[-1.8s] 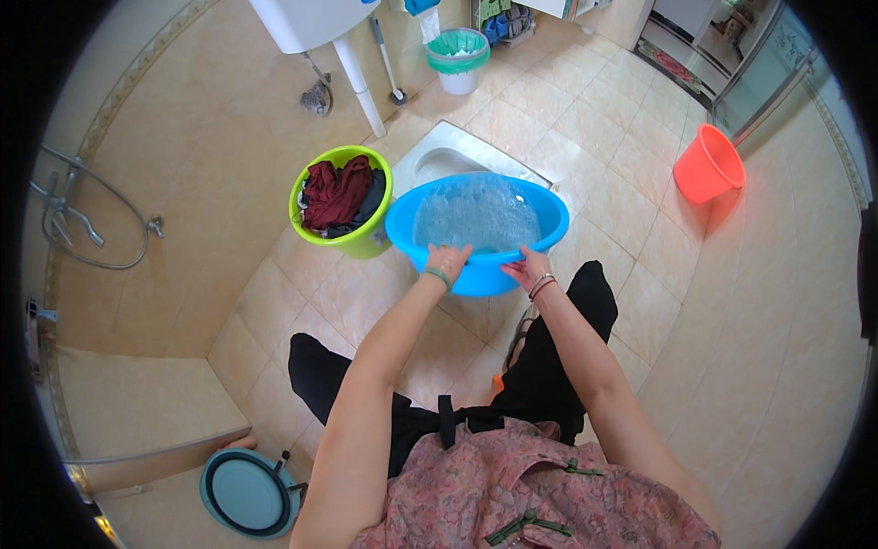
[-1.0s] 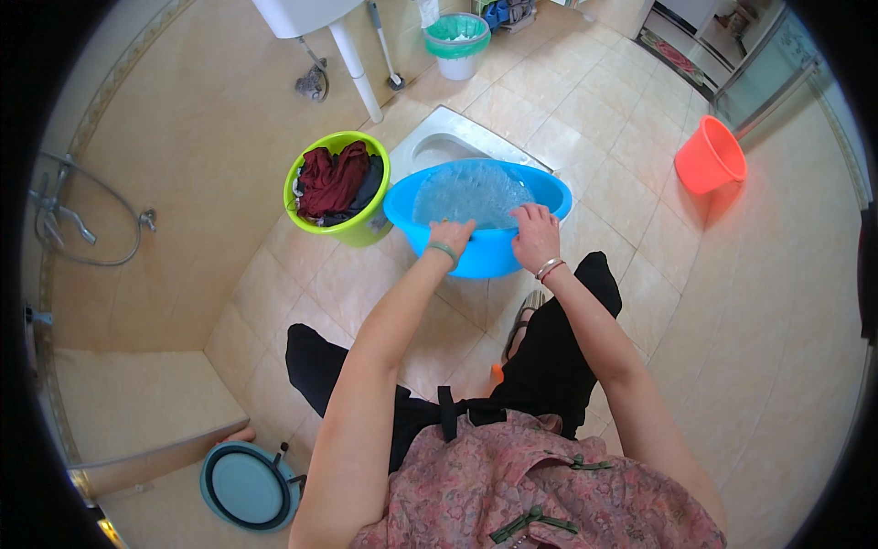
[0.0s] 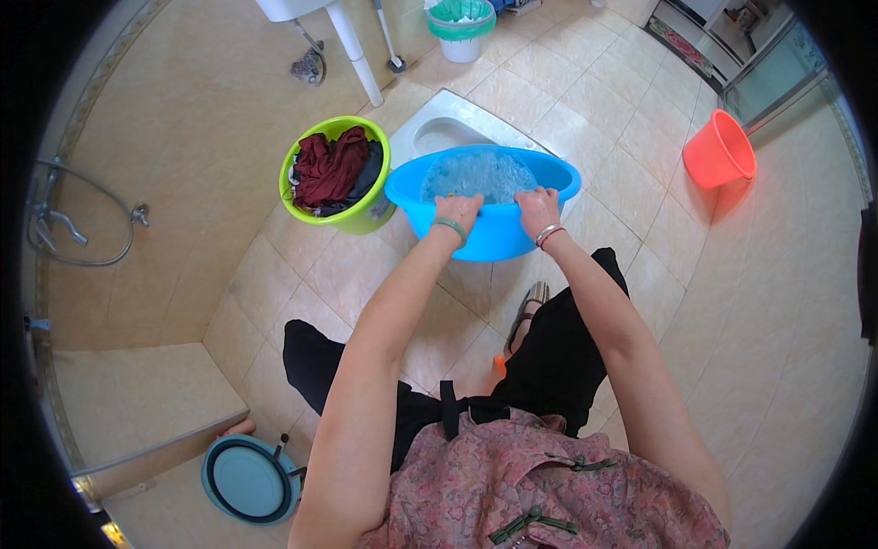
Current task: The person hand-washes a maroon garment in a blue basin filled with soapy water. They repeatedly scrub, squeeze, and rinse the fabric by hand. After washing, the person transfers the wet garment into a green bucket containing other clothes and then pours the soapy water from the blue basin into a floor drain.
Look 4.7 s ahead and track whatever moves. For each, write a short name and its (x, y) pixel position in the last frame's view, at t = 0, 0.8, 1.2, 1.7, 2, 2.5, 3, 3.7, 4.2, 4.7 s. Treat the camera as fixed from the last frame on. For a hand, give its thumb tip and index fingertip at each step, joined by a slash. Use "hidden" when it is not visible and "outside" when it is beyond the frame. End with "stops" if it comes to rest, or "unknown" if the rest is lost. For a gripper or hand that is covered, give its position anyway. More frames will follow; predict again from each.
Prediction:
large blue plastic basin: (483, 199) (484, 193) (484, 192) (481, 212) (481, 228) (482, 224) (497, 217) (497, 208) (494, 198) (492, 185)
left hand: (469, 210)/(473, 208) (473, 191)/(476, 191) (476, 184)/(478, 184) (465, 272)/(472, 260) (463, 301)/(472, 294) (464, 291)/(469, 290) (486, 250)/(492, 248) (486, 199)/(491, 201) (487, 174)/(493, 175) (475, 150)/(481, 152)
right hand: (524, 203)/(518, 204) (528, 186)/(521, 187) (528, 178)/(522, 180) (520, 258)/(515, 256) (517, 300)/(509, 295) (522, 293)/(513, 288) (550, 253)/(541, 249) (553, 199)/(543, 199) (555, 172)/(547, 175) (547, 138)/(540, 140)

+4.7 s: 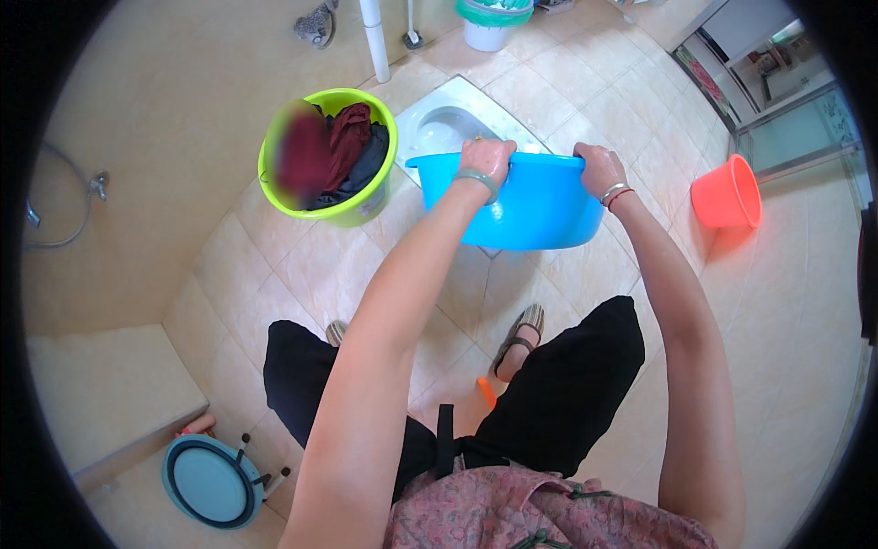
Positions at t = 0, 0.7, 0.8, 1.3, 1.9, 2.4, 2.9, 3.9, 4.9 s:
large blue plastic basin: (512, 200) (513, 165) (515, 166) (527, 137) (517, 121) (516, 169) (442, 286) (253, 314) (248, 267)
left hand: (501, 158)/(506, 160) (460, 132)/(471, 124) (456, 145)/(464, 137) (515, 207)/(521, 194) (526, 215)/(528, 196) (507, 228)/(502, 210) (394, 315)/(400, 290) (244, 366)/(239, 359) (278, 343)/(280, 328)
right hand: (584, 160)/(574, 159) (559, 107)/(551, 109) (557, 107)/(550, 109) (535, 111)/(536, 116) (508, 118)/(511, 121) (542, 141)/(538, 141) (506, 306)/(496, 292) (291, 315)/(281, 316) (306, 298)/(295, 295)

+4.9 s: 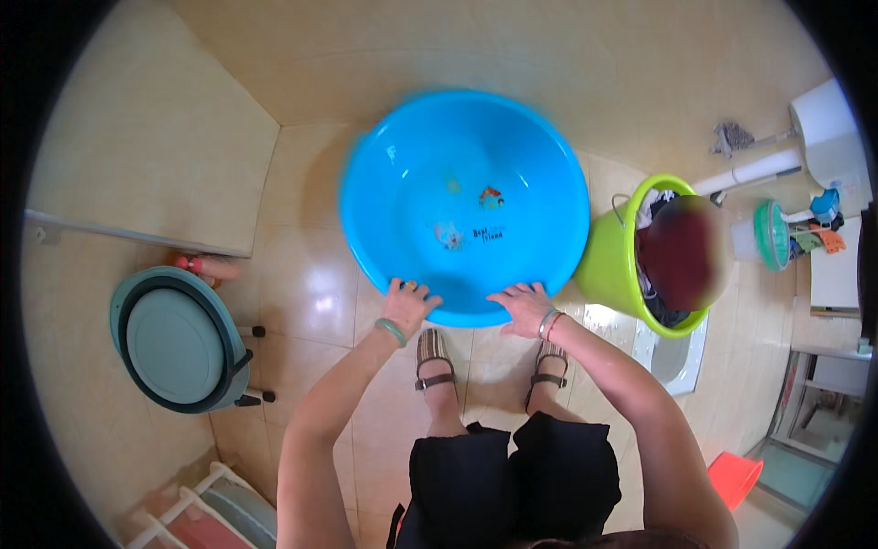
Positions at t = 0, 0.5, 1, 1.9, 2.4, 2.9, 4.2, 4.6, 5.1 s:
left hand: (419, 309)/(435, 298) (488, 41)/(472, 19) outside (452, 214)/(465, 206) (495, 287)/(506, 286) (519, 313)/(526, 316) (415, 433)/(425, 429) (428, 469)/(434, 462) (437, 481)/(439, 476)
right hand: (504, 314)/(495, 297) outside outside (542, 198)/(506, 202) (511, 287)/(496, 294) (528, 319)/(515, 327) (565, 431)/(553, 434) (567, 428)/(561, 426) (505, 481)/(477, 446)

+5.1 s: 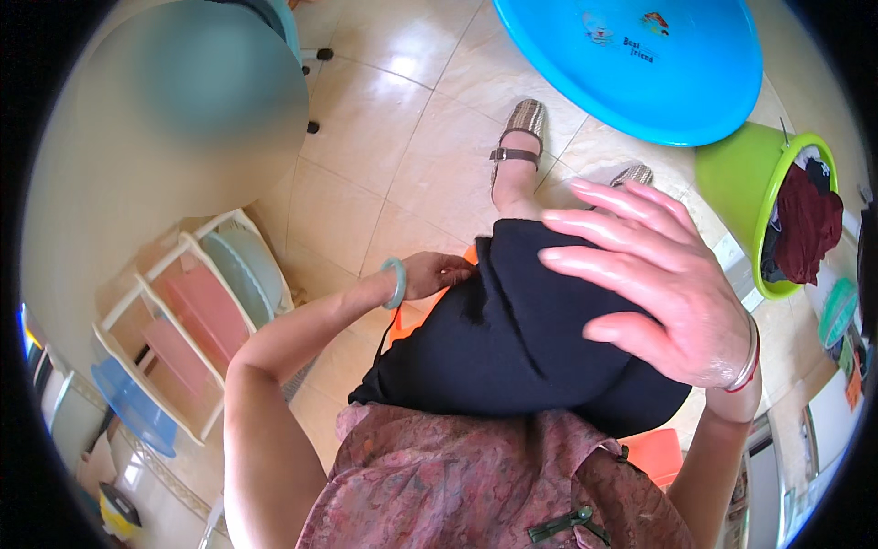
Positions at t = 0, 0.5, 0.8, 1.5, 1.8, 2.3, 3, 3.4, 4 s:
small orange stool: (414, 316) hidden hidden hidden (505, 221) (486, 276) (506, 282) (526, 241) (505, 229)
right hand: (602, 318)/(588, 246) (606, 348)/(602, 340) (541, 388)/(534, 386) (576, 289)/(571, 287) (625, 278)/(622, 277) (568, 256)/(564, 248) (520, 292)/(519, 293) (522, 239)/(522, 239) (528, 242)/(527, 239)

